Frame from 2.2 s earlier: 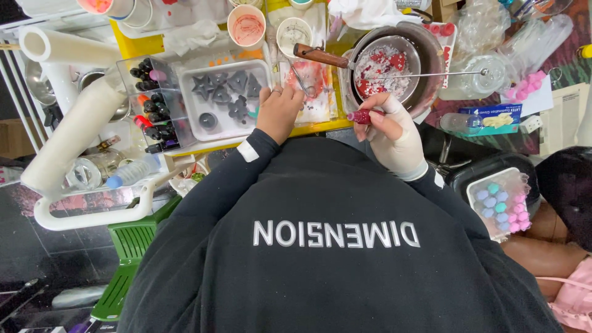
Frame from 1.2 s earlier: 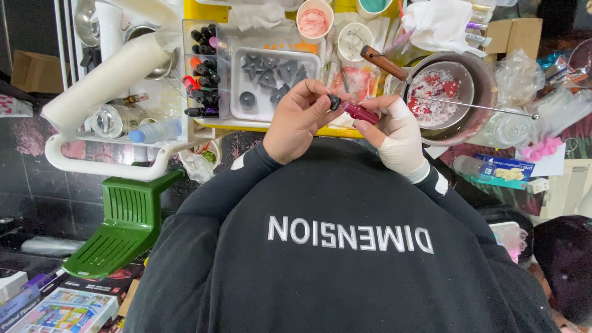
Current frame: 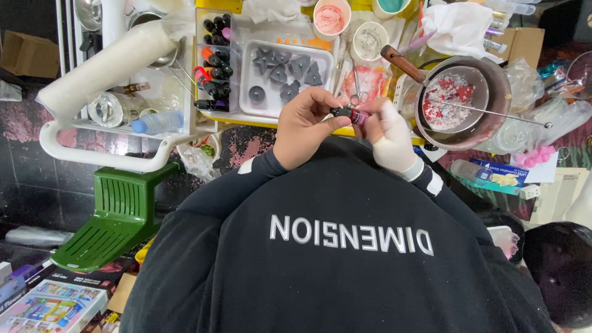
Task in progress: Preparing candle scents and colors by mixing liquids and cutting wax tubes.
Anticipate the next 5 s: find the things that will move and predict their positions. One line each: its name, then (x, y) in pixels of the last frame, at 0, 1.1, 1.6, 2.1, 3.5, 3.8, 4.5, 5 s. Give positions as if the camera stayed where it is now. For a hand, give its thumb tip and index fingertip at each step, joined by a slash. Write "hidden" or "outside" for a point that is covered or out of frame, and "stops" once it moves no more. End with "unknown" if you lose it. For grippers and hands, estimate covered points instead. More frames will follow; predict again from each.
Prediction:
maroon dye bottle: (356, 117) (327, 109) (328, 125) (320, 124) (316, 122) (319, 123) (320, 120) (320, 118)
black cap of maroon bottle: (340, 113) (313, 106) (320, 124) (310, 123) (307, 120) (311, 121) stops
left hand: (343, 122)/(335, 105) (314, 115)/(302, 104) (226, 24)/(219, 13) (231, 31)/(219, 6) (230, 27)/(224, 12) (213, 25)/(224, 30) (217, 29)/(228, 32) (204, 18)/(211, 16)
right hand: (370, 119)/(364, 112) (337, 104)/(326, 114) (334, 122)/(329, 118) (323, 122)/(319, 117) (319, 121)/(316, 115) (322, 121)/(319, 116) stops

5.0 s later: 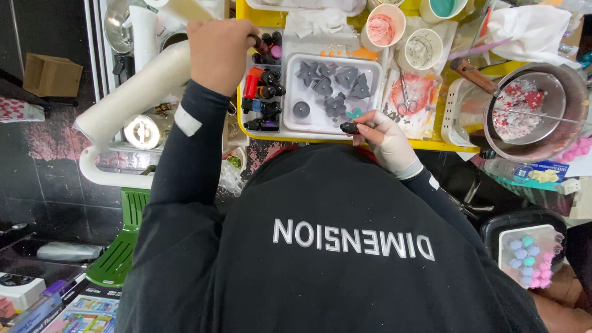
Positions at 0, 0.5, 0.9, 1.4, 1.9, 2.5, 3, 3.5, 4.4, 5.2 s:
maroon dye bottle: (355, 128) (352, 125) (338, 91) (286, 42) (265, 42) stops
black cap of maroon bottle: (347, 127) (345, 124) (325, 89) (267, 36) (254, 28) stops
bright red dye bottle with pink label: (252, 83) (252, 83) (252, 83) (257, 97) (287, 118) (378, 138) (456, 142) (489, 142) (588, 134) (580, 128)
black cap of bright red bottle: (246, 105) (246, 105) (244, 103) (242, 101) (270, 108) (348, 131) (402, 130) (427, 135) (416, 116) (416, 112)
left hand: (247, 39)/(253, 38) (255, 43)/(258, 39) (256, 88)/(233, 76) (254, 107)/(246, 94) (277, 123)/(278, 100) (353, 146)/(357, 124) (416, 145)/(402, 128) (448, 165)/(469, 117) (415, 115)/(416, 109) (414, 110)/(416, 105)
right hand: (363, 128)/(358, 124) (360, 127)/(358, 122) (336, 102)/(338, 84) (272, 51)/(278, 38) (276, 58)/(272, 40) (389, 129)/(375, 131) (421, 147)/(442, 133) (454, 147)/(464, 130) (565, 128)/(564, 126) (546, 125)/(559, 125)

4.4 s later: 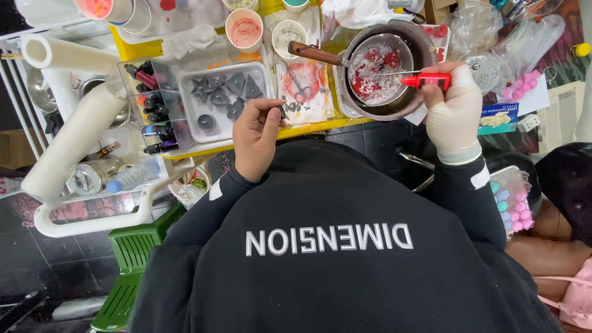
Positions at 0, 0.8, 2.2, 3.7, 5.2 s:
bright red dye bottle with pink label: (429, 81) (422, 79) (409, 57) (414, 84) (420, 79)
right hand: (428, 77)/(430, 75) (414, 80)/(424, 76) (395, 57)/(412, 51) (401, 84)/(415, 81) (409, 82)/(419, 78)

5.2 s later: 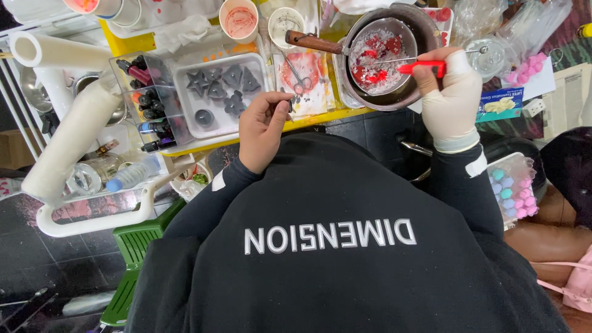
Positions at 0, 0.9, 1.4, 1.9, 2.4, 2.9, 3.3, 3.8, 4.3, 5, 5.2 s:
bright red dye bottle with pink label: (425, 68) (312, 118) (299, 112) (283, 119) (271, 117) (268, 113) (258, 111) (170, 95) (161, 89) (181, 86) (180, 92)
black cap of bright red bottle: (289, 105) (294, 119) (279, 117) (263, 125) (262, 116) (261, 113) (253, 110) (161, 97) (154, 90) (173, 63) (171, 70)
dark green dye bottle: hidden hidden hidden hidden hidden hidden hidden (119, 112) (122, 111) (121, 116) (122, 124)
amber yellow dye bottle: hidden hidden (155, 114) (155, 114) (155, 114) (147, 116) (140, 117) (132, 119) (138, 119) (146, 134) (144, 137)
orange dye bottle: (137, 96) (137, 96) (137, 96) (137, 96) (137, 96) (134, 106) (113, 103) (111, 100) (125, 100) stops
left hand: (286, 105)/(290, 98) (293, 120)/(291, 119) (284, 124)/(277, 110) (270, 130)/(260, 117) (231, 128)/(218, 108) (166, 113)/(149, 102) (113, 105)/(108, 102) (104, 112)/(95, 102) (111, 118)/(99, 108) (104, 120)/(97, 109) (97, 122)/(99, 114)
right hand: (413, 72)/(423, 68) (316, 127)/(306, 124) (330, 132)/(301, 97) (293, 121)/(299, 111) (273, 125)/(261, 116) (268, 119)/(260, 113) (260, 118)/(253, 113) (155, 107)/(152, 95) (154, 100)/(149, 86) (163, 74)/(165, 77) (166, 83)/(163, 83)

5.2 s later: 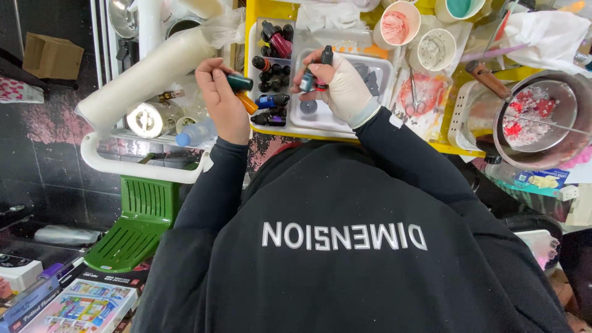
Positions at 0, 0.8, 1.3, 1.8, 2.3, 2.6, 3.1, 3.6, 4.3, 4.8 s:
black cap of bright red bottle: (327, 56) (349, 91) (348, 93) (348, 91) (349, 91) (348, 92) (349, 93) (369, 105) (378, 126) (382, 117)
dark green dye bottle: (239, 82) hidden hidden hidden hidden hidden hidden (274, 117) (302, 126) (301, 114)
amber yellow dye bottle: (246, 103) hidden hidden hidden hidden hidden hidden hidden hidden (289, 131)
teal dye bottle: (306, 81) (336, 111) (335, 112) (336, 111) (337, 111) (335, 111) (337, 113) (355, 137) (377, 160) (368, 148)
black dye bottle with light blue label: hidden hidden hidden hidden hidden hidden (275, 66) (328, 113) (354, 120) (362, 102)
left hand: (217, 71)/(222, 63) (271, 72)/(272, 76) (265, 76)/(267, 77) (266, 79)/(266, 81) (272, 76)/(262, 76) (270, 68)/(261, 64) (259, 54)/(255, 49) (315, 87)/(315, 85) (351, 103)/(353, 92) (317, 81)/(320, 78)
right hand: (316, 65)/(309, 63) (336, 100)/(331, 97) (334, 100)/(328, 98) (335, 100)/(329, 96) (336, 99)/(330, 96) (334, 100)/(330, 98) (335, 101)/(330, 99) (350, 115)/(341, 114) (361, 143)/(334, 138) (360, 128)/(339, 116)

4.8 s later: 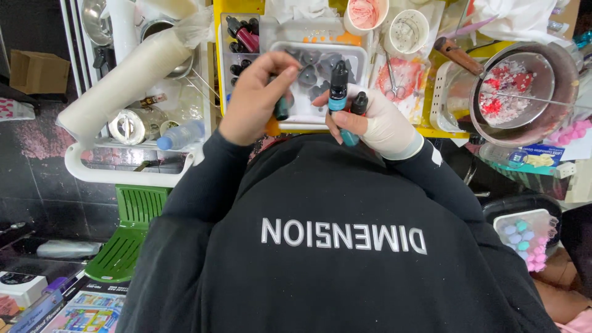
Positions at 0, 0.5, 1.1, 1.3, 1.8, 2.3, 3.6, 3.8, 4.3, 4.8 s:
black cap of bright red bottle: (360, 103) (349, 103) (361, 98) (359, 96) (359, 99) (359, 101) (356, 102) (358, 100) (346, 91) (268, 58)
dark green dye bottle: (281, 107) hidden hidden hidden hidden hidden hidden hidden hidden (215, 92)
amber yellow dye bottle: (272, 126) hidden hidden hidden hidden hidden hidden hidden hidden (215, 110)
teal dye bottle: (349, 136) (341, 132) (352, 127) (350, 127) (351, 128) (351, 130) (348, 130) (350, 128) (337, 118) hidden
black dye bottle with light blue label: (338, 90) (327, 93) (342, 85) (338, 84) (340, 87) (340, 89) (339, 90) (339, 90) (327, 82) (250, 50)
dark dye bottle with red label: hidden hidden hidden hidden hidden hidden hidden hidden (249, 70) (224, 54)
left hand: (294, 73)/(297, 70) (245, 88)/(249, 76) (239, 68)/(236, 64) (235, 62)/(231, 59) (235, 71)/(227, 72) (260, 83)/(255, 73) (257, 86)/(252, 72) (263, 83)/(257, 73) (232, 67)/(238, 52) (203, 50)/(211, 41)
right hand: (337, 116)/(318, 106) (325, 115)/(314, 104) (338, 107)/(326, 99) (336, 105)/(325, 99) (337, 109)/(327, 101) (338, 109)/(326, 103) (336, 110)/(325, 103) (337, 110)/(326, 102) (325, 103)/(315, 93) (250, 62)/(249, 38)

